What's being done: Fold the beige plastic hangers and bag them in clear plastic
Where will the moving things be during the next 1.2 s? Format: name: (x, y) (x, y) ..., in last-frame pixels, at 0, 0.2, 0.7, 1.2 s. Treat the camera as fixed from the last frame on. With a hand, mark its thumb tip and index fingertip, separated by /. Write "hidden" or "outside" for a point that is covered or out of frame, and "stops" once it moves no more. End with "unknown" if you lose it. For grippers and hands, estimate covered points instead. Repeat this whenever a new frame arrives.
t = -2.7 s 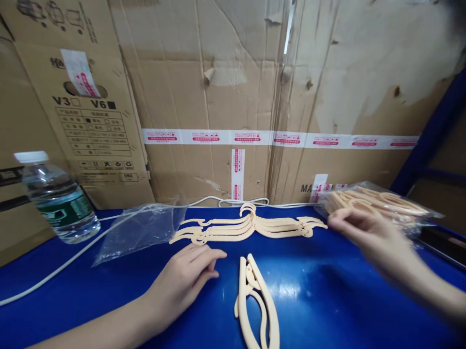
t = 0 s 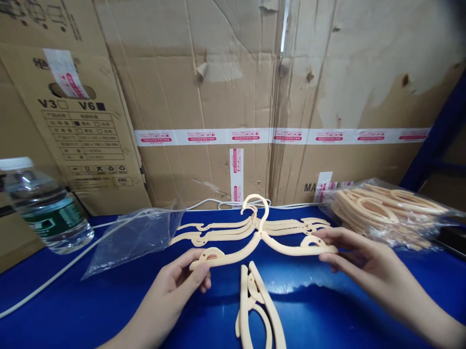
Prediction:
beige folding plastic hanger: (260, 238) (255, 268) (263, 300) (275, 291)
left hand: (212, 257)/(215, 263) (211, 256)/(210, 249) (224, 278)/(220, 251) (234, 297)/(240, 252)
right hand: (319, 252)/(313, 238) (319, 248)/(310, 236) (301, 308)/(290, 296) (307, 329)/(281, 276)

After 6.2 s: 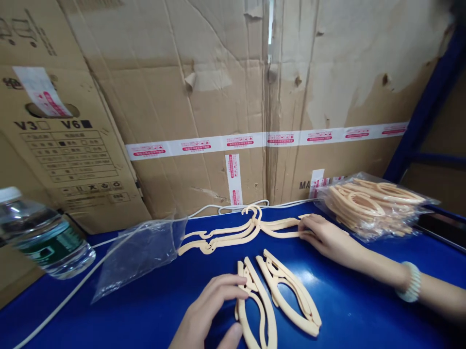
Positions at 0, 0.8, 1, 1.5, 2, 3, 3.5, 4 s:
beige folding plastic hanger: (259, 227) (261, 239) (257, 245) (263, 255) (259, 245) (261, 290) (265, 280) (270, 284)
right hand: (302, 231)/(302, 236) (318, 254)/(306, 247) (318, 258)/(301, 252) (338, 251)/(311, 245) (316, 251)/(306, 237) (307, 310)/(288, 297) (310, 321)/(283, 283) (314, 323)/(287, 291)

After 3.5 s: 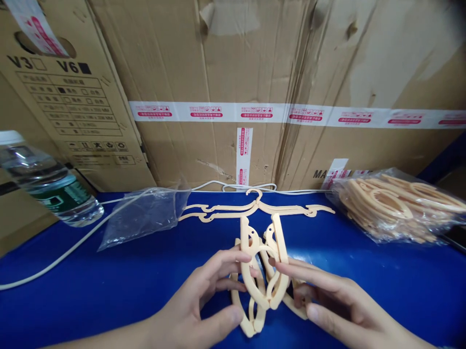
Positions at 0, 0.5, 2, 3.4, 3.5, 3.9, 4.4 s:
beige folding plastic hanger: (246, 302) (246, 302) (235, 269) (234, 246) stops
beige folding plastic hanger: (290, 286) (290, 286) (269, 270) (260, 243) (261, 243) (260, 247) (262, 250)
beige folding plastic hanger: (264, 264) (270, 269) (302, 268) (291, 248) (291, 248) (287, 246) (297, 248)
left hand: (243, 309)/(253, 264) (251, 328)/(262, 257) (253, 337)/(275, 313) (232, 293)/(251, 268) (244, 313)/(261, 267) (250, 320)/(270, 282) (241, 307)/(257, 277)
right hand: (306, 311)/(282, 269) (308, 312)/(284, 277) (317, 312)/(293, 258) (306, 281)/(289, 246) (305, 281)/(289, 245) (302, 284)/(281, 247) (314, 225)/(308, 199)

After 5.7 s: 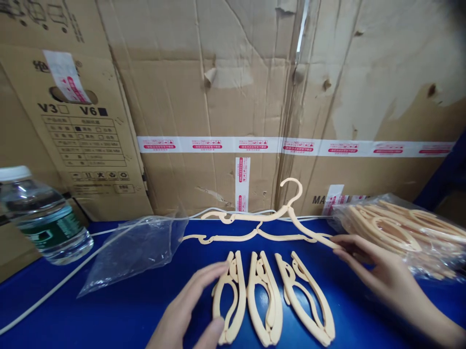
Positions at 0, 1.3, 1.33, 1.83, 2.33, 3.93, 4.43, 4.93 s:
beige folding plastic hanger: (287, 209) (263, 264) (263, 265) (278, 336) (268, 338) (285, 333) (356, 290) (346, 299)
left hand: (215, 298)/(220, 261) (222, 287)/(226, 276) (223, 287)/(226, 275) (232, 298)/(225, 277) (240, 314)/(229, 287) unknown
right hand: (337, 251)/(331, 243) (354, 292)/(325, 267) (353, 290)/(324, 265) (331, 280)/(320, 260) outside/(285, 340) outside/(295, 345) (344, 293)/(323, 260) (340, 308)/(313, 277)

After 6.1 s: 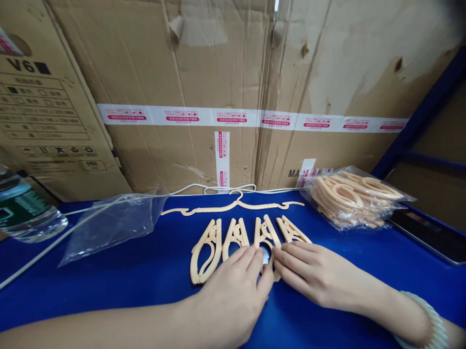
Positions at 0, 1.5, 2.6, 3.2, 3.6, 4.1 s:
beige folding plastic hanger: (206, 252) (197, 235) stops
beige folding plastic hanger: (236, 244) (224, 233) stops
beige folding plastic hanger: (267, 244) (248, 237) stops
beige folding plastic hanger: (296, 240) (270, 233) (273, 236) stops
beige folding plastic hanger: (237, 203) (237, 203) (254, 178) (245, 219) (235, 226) (234, 227)
left hand: (271, 295)/(272, 264) (225, 294)/(237, 251) unknown
right hand: (284, 274)/(274, 265) (250, 271)/(241, 233) (290, 203)/(296, 205) (297, 238)/(283, 232) (295, 248)/(276, 239) (309, 243)/(277, 227)

